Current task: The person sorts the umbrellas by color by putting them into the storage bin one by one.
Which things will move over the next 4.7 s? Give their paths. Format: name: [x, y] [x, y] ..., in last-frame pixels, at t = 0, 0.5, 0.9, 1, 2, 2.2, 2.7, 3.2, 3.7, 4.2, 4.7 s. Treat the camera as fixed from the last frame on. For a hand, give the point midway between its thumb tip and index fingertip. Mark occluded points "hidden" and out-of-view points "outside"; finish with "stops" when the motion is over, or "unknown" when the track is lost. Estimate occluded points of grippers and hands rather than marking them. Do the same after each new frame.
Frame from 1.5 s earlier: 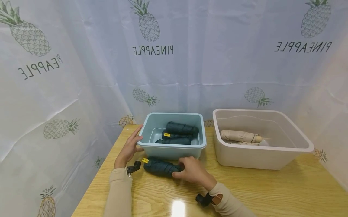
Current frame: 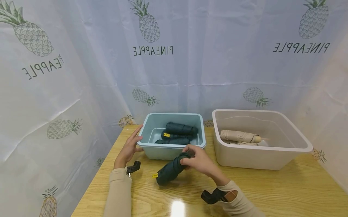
dark green folded umbrella: [173, 169] [176, 156] [181, 148] [181, 147] [181, 127] [180, 127] [177, 129] [175, 133] [175, 135] [176, 139] [176, 142]
right hand: [181, 160] [189, 153] [195, 147] [197, 145] [195, 124] [192, 124] [186, 124] [182, 127] stops

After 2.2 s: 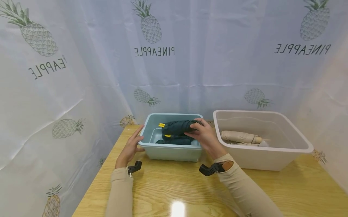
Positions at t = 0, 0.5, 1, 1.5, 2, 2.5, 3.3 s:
dark green folded umbrella: [180, 127] [178, 129] [175, 132] [176, 134] [177, 139] stops
right hand: [192, 124] [187, 124] [183, 127] [184, 127] [186, 127] [185, 128] [181, 134]

